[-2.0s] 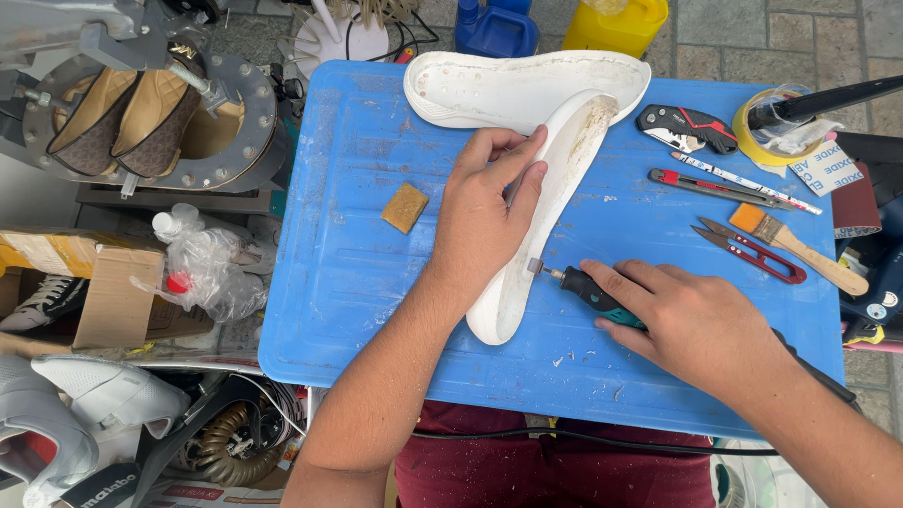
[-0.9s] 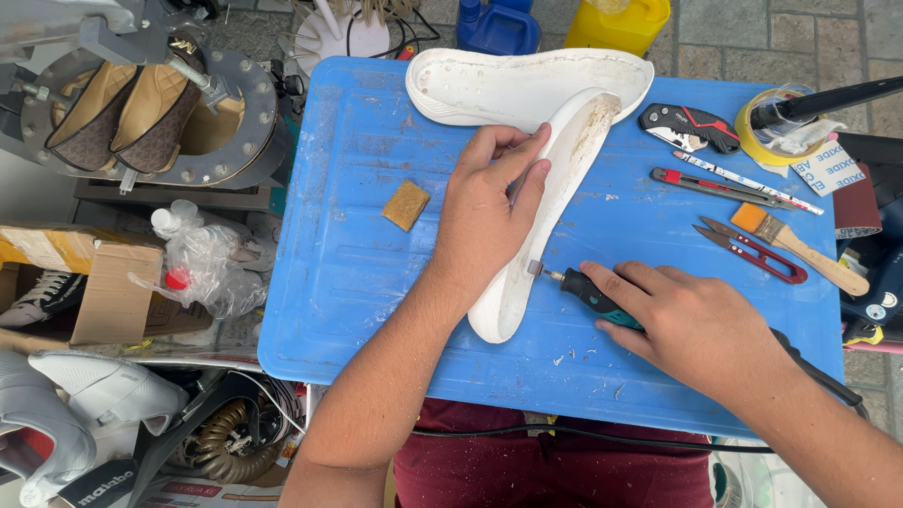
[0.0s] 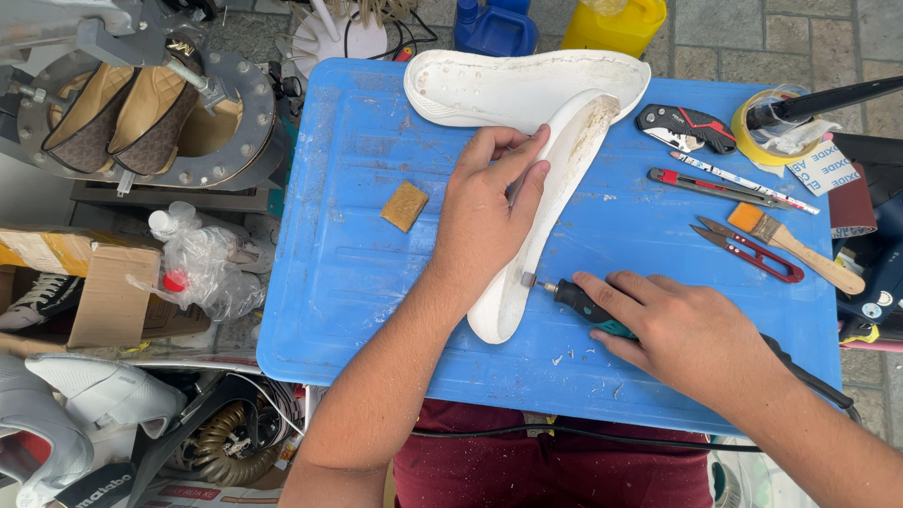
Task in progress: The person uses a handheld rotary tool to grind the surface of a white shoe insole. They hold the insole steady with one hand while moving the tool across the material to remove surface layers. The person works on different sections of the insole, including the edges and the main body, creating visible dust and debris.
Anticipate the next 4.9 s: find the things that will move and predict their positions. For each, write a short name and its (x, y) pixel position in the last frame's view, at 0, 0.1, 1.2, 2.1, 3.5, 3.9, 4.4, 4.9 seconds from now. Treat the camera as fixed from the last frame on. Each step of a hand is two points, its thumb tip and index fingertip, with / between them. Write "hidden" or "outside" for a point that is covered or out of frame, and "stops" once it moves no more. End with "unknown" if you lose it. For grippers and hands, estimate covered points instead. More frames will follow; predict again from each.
white shoe insole: (547, 205) (549, 205) (550, 204) (552, 203) (560, 174) (571, 172) (573, 171) (553, 176)
teal and black rotary tool: (635, 325) (638, 319) (638, 322) (637, 333) (704, 292) (701, 293) (705, 291) (699, 296)
left hand: (546, 171)/(553, 130) (547, 170)/(553, 127) (549, 172)/(554, 130) (550, 187)/(558, 120) (546, 245)/(545, 145) (540, 212)/(555, 120) (525, 181)/(537, 137) (527, 386)/(528, 378)
right hand: (599, 342)/(576, 274) (601, 338)/(580, 270) (601, 341)/(579, 275) (598, 353)/(575, 283) (699, 292)/(658, 231) stops

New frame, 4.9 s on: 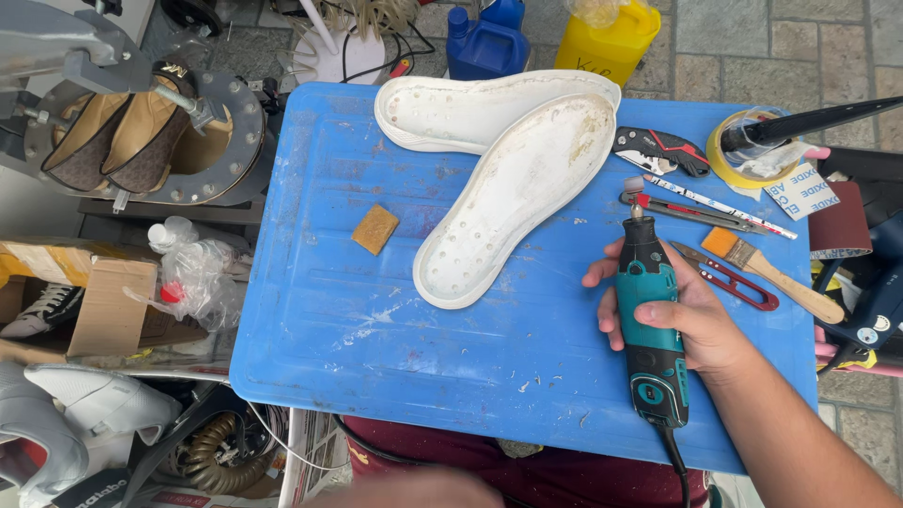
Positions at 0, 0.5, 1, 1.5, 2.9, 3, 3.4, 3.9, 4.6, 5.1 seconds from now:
white shoe insole: (516, 195) (516, 195) (516, 195) (516, 195) (530, 232) stops
teal and black rotary tool: (649, 319) (646, 319) (639, 317) (646, 316) (626, 343) stops
left hand: (465, 408)/(469, 399) (491, 437)/(497, 411) (486, 437)/(496, 396) (487, 332)/(500, 269) (540, 223)/(534, 163) stops
right hand: (643, 311)/(611, 247) (639, 310)/(609, 246) (633, 306)/(602, 246) (639, 306)/(609, 243) (577, 368)/(559, 288) (575, 365)/(556, 288) (574, 362)/(553, 288) (573, 363)/(552, 291) (573, 365)/(551, 295) (575, 363)/(557, 288)

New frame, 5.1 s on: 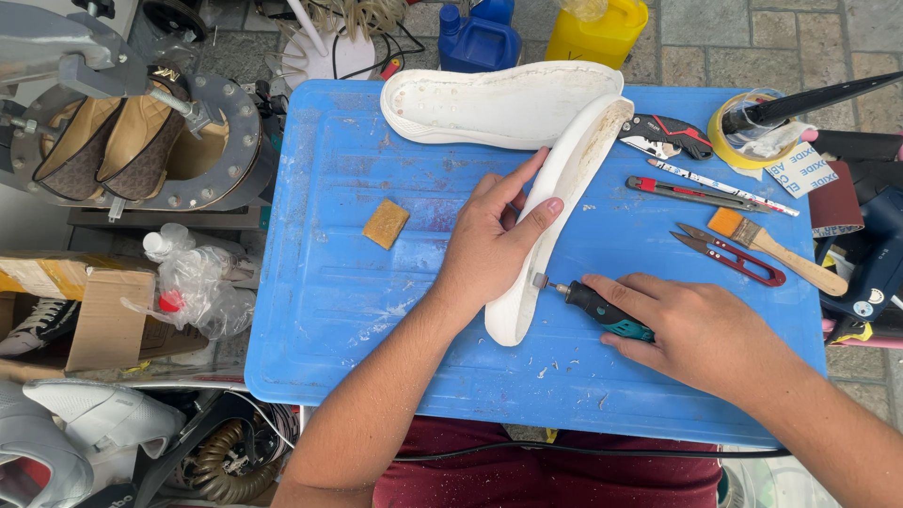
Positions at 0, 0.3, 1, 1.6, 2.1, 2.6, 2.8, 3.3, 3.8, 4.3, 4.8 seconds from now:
teal and black rotary tool: (648, 327) (648, 326) (644, 330) (650, 324) (643, 333) (640, 342) (637, 346) (645, 331) (640, 341) (639, 344) (644, 327)
right hand: (601, 346)/(578, 274) (601, 347)/(578, 275) (603, 348)/(576, 280) (607, 343)/(584, 271) (601, 352)/(576, 282) (604, 357)/(571, 288) (596, 361)/(568, 292) (601, 350)/(575, 280) (600, 358)/(573, 287) (605, 361)/(569, 291) (600, 345)/(576, 275)

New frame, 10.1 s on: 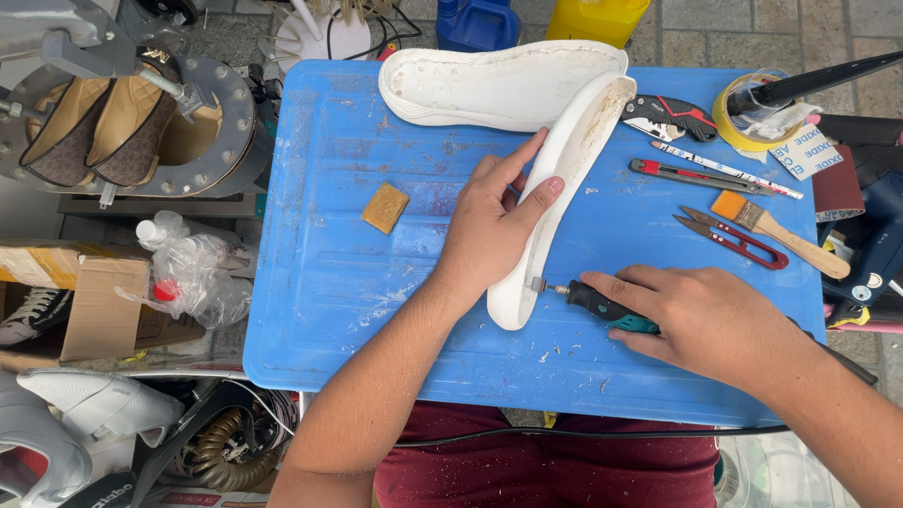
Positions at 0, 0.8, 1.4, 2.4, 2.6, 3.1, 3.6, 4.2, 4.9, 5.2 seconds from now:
teal and black rotary tool: (650, 320) (648, 320) (649, 317) (653, 306) (651, 310) (651, 308) (652, 315) (653, 313) stops
right hand: (611, 342)/(575, 270) (608, 344)/(575, 274) (613, 340)/(576, 271) (618, 336)/(574, 269) (619, 339)/(573, 274) (625, 334)/(574, 272) (624, 339)/(576, 277) (625, 341)/(575, 275) (624, 327)/(590, 256) (619, 330)/(584, 261)

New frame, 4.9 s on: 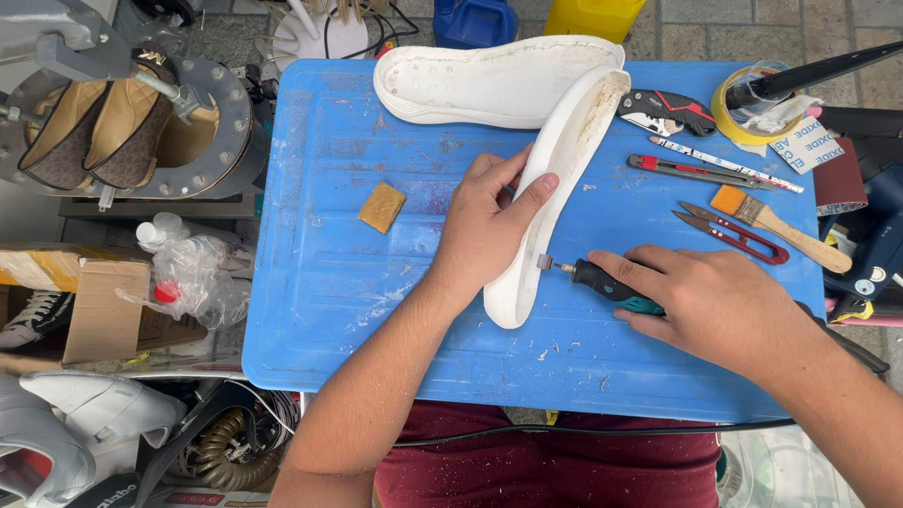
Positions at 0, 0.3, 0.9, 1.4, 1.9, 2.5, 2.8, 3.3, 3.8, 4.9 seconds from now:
teal and black rotary tool: (656, 299) (652, 303) (650, 307) (658, 285) (659, 279) (657, 280) (651, 297) (651, 300) (652, 299) (678, 265)
left hand: (556, 185)/(543, 146) (555, 184)/(543, 145) (555, 184)/(542, 145) (552, 180)/(542, 142) (551, 179)/(541, 143) (544, 177)/(536, 144) (542, 176)/(535, 144) (543, 176)/(535, 144) (544, 175)/(534, 144) (540, 278)/(499, 131)
right hand: (622, 324)/(587, 254) (617, 327)/(580, 258) (615, 333)/(578, 265) (615, 307)/(593, 238) (614, 297)/(594, 230) (612, 302)/(589, 235) (612, 324)/(582, 255) (611, 327)/(580, 256) (614, 324)/(581, 253) (681, 250)/(638, 201)

